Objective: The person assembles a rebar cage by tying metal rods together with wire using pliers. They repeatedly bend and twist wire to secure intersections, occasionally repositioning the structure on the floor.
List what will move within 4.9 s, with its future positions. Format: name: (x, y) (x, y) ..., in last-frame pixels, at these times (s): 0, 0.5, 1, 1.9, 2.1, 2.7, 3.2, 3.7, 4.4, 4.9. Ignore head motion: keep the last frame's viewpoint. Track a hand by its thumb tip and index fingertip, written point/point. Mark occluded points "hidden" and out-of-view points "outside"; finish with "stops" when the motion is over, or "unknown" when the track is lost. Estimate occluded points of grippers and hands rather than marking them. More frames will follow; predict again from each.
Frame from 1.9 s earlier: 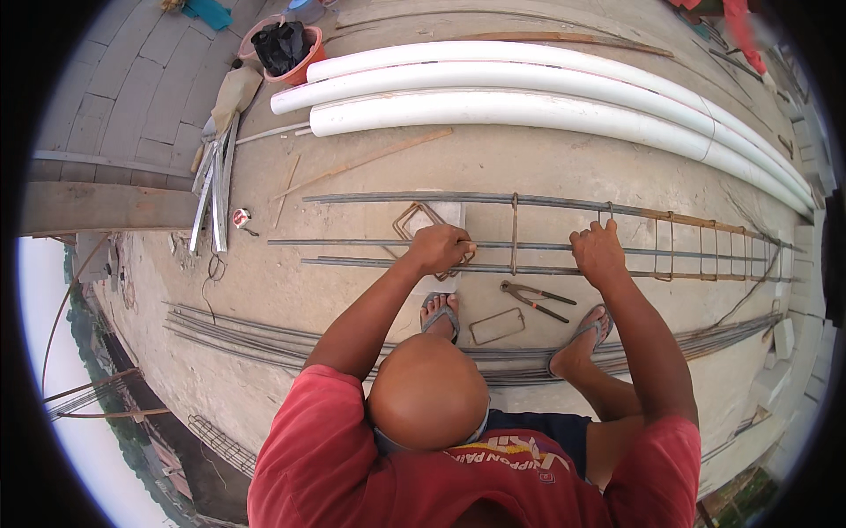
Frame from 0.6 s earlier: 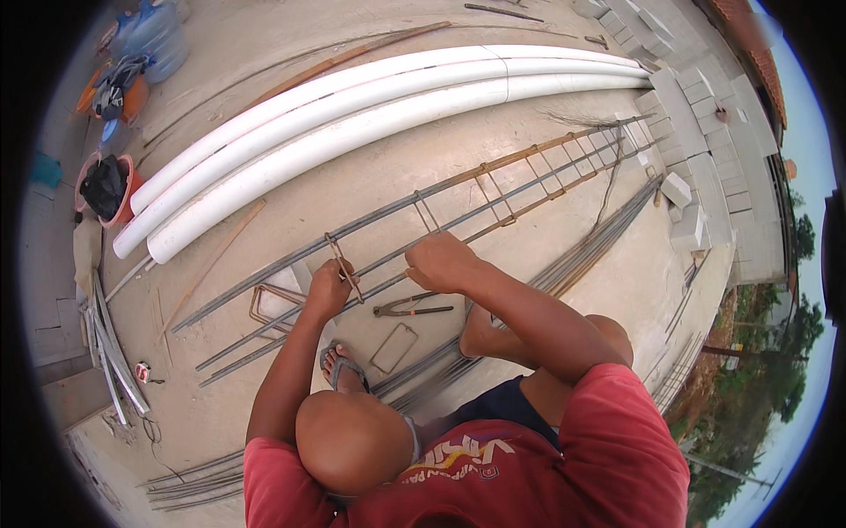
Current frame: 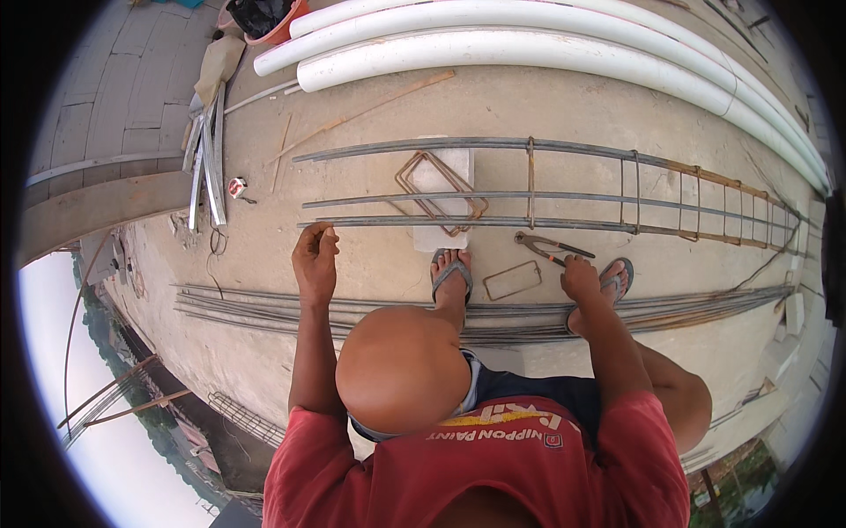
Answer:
short piece of tie wire: hidden hidden hidden (585, 311) (585, 324) (562, 331) (562, 308) (530, 351) (538, 335) (544, 347)
left hand: (331, 230)/(332, 226) (395, 274)/(393, 273) (402, 275)/(399, 272) (517, 341)/(520, 310) (491, 344)/(509, 324) (512, 318)/(507, 299) (539, 310)/(532, 300) (552, 341)/(530, 328) (528, 347)/(510, 342) (527, 346)/(503, 347)
right hand: (564, 276)/(570, 265) (551, 262)/(553, 262) (539, 271)/(541, 274) (646, 332)/(645, 315) (647, 330)/(650, 322) (614, 369)/(611, 357) (578, 350)/(577, 312) (549, 388)/(547, 354) (558, 344)/(550, 329) (568, 368)/(564, 354)

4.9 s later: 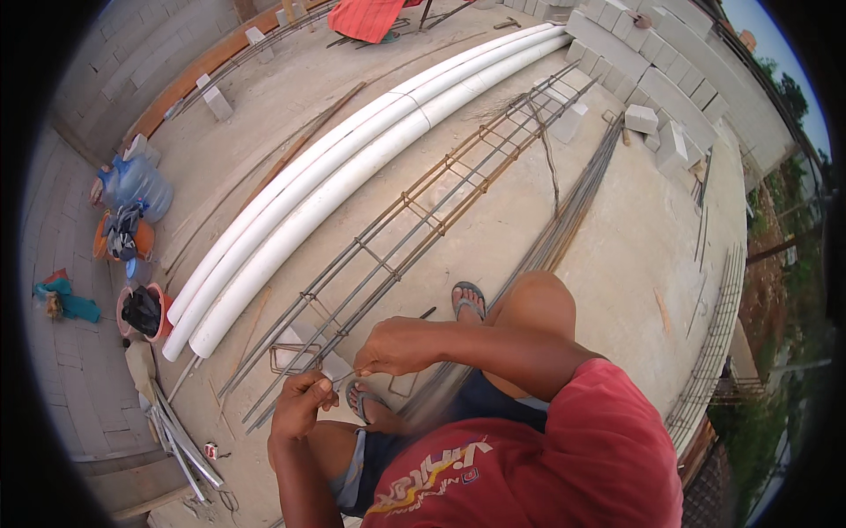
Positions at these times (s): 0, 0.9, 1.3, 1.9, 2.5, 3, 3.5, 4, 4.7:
short piece of tie wire: (344, 378) (343, 358) (354, 346) (377, 273) (376, 304) (396, 316) (370, 303) (351, 308) (341, 307)
left hand: (327, 382)/(330, 395) (334, 368)/(329, 373) (345, 379)/(336, 382) (320, 330)/(320, 321) (339, 315)/(338, 310) (328, 315)/(329, 310) (335, 311)/(333, 310) (332, 305)/(325, 307) (334, 300)/(333, 301)
right hand: (368, 376)/(368, 373) (372, 356)/(376, 353) (368, 350)/(361, 343) (395, 275)/(393, 272) (388, 301)/(390, 297) (406, 309)/(405, 308) (380, 305)/(378, 305) (353, 303)/(356, 307) (347, 312)/(340, 316)

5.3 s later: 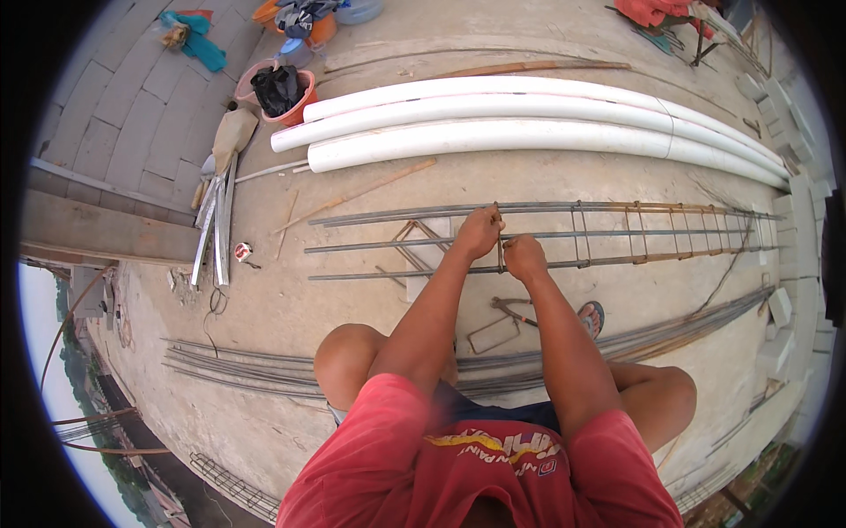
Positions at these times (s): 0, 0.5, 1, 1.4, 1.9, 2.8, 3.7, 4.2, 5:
left hand: (502, 225)/(496, 225) (502, 223)/(495, 223) (500, 222)/(494, 223) (499, 221)/(495, 224) (494, 236)/(492, 234) (496, 248)/(487, 238) (493, 235)/(489, 237) (494, 229)/(489, 227) (492, 244)/(485, 224)
right hand: (508, 250)/(507, 252) (509, 249)/(507, 252) (506, 250)/(504, 253) (509, 245)/(508, 247) (507, 232)/(510, 233) (506, 227)/(507, 228) (506, 227)/(507, 230) (501, 230)/(506, 230) (497, 229)/(501, 226)

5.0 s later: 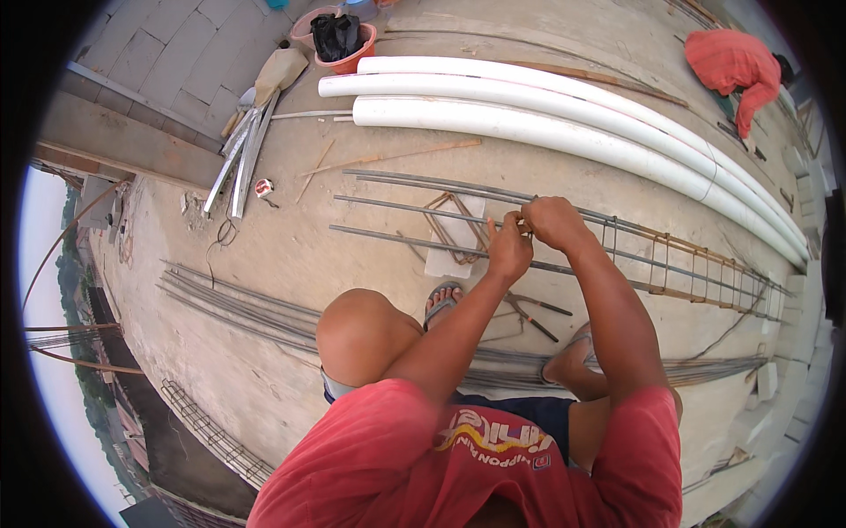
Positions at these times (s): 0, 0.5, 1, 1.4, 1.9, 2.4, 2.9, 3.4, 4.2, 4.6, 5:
steel pliers with black and orange handles: (531, 310) (531, 310) (529, 308) (525, 308) (537, 327) (578, 229) (557, 204) (561, 215) (582, 258) (575, 249) (565, 260)
left hand: (521, 237)/(519, 215) (525, 235)/(525, 217) (492, 147)/(489, 139) (366, 210)/(363, 207) (443, 241)/(443, 234) (514, 233)/(517, 222) (531, 242)/(530, 241) (526, 239)/(529, 239) (587, 260)/(590, 241) (591, 254)/(594, 236) (590, 268)/(591, 258)
right hand: (532, 223)/(535, 221) (551, 227)/(559, 239) (533, 334)/(546, 303) (540, 324)/(545, 307) (545, 340)/(549, 343) (614, 248)/(598, 222) (594, 213)/(573, 181) (589, 218)/(584, 198) (592, 274)/(599, 264) (599, 266)/(607, 267) (580, 281)/(589, 289)

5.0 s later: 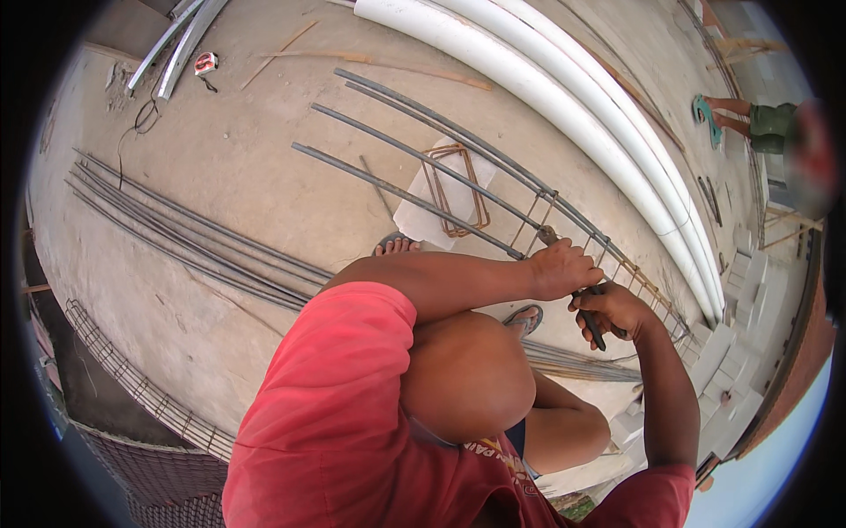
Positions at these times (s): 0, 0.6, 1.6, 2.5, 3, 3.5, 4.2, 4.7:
steel pliers with black and orange handles: (574, 280) (584, 267) (581, 270) (609, 327) (602, 308) (559, 296) (646, 364) (729, 457)
bundle of thin tie wire: (655, 351) (655, 351) (655, 351) (655, 351) (655, 351) (655, 351) (669, 381) (723, 436)
left hand: (580, 284)/(585, 277) (591, 283)/(602, 262) (593, 290)/(602, 277) (609, 346)/(598, 278) (619, 317)/(610, 303) (567, 302)/(555, 292) (654, 352)/(644, 352) (740, 452)/(729, 432)
right hand: (579, 303)/(579, 310) (604, 292)/(618, 293) (601, 309)/(615, 295) (558, 374)/(584, 329) (543, 395)/(559, 368) (630, 352)/(639, 365) (668, 384)/(660, 382) (696, 474)/(691, 470)

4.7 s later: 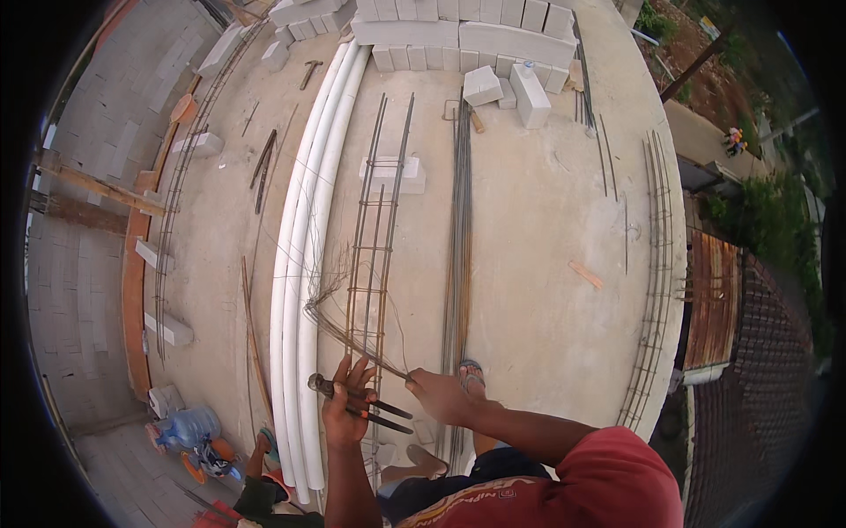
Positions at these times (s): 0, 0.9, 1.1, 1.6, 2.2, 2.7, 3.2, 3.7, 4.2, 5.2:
steel pliers with black and orange handles: (357, 400) (508, 140) (533, 88) (506, 55) (482, 166) (491, 163) (503, 136) (517, 103) (535, 61) (551, 41)
bundle of thin tie wire: (360, 348) (497, 110) (524, 68) (504, 34) (485, 165) (493, 158) (579, 105) (622, 53) (546, 36) (559, 33)
left hand: (340, 383)/(349, 359) (538, 129)/(514, 109) (553, 84)/(534, 72) (514, 62)/(510, 62) (487, 171)/(485, 174) (498, 169)/(496, 170) (584, 121)/(569, 129) (630, 72)/(617, 77) (549, 61)/(541, 68) (565, 40)/(563, 53)
right hand: (410, 384)/(413, 380) (531, 197)/(534, 184) (540, 143)/(540, 123) (605, 172)/(608, 177) (600, 187)/(605, 189) (601, 185)/(603, 185) (582, 105)/(570, 107) (614, 63)/(615, 67) (534, 24)/(527, 34) (555, 32)/(563, 52)

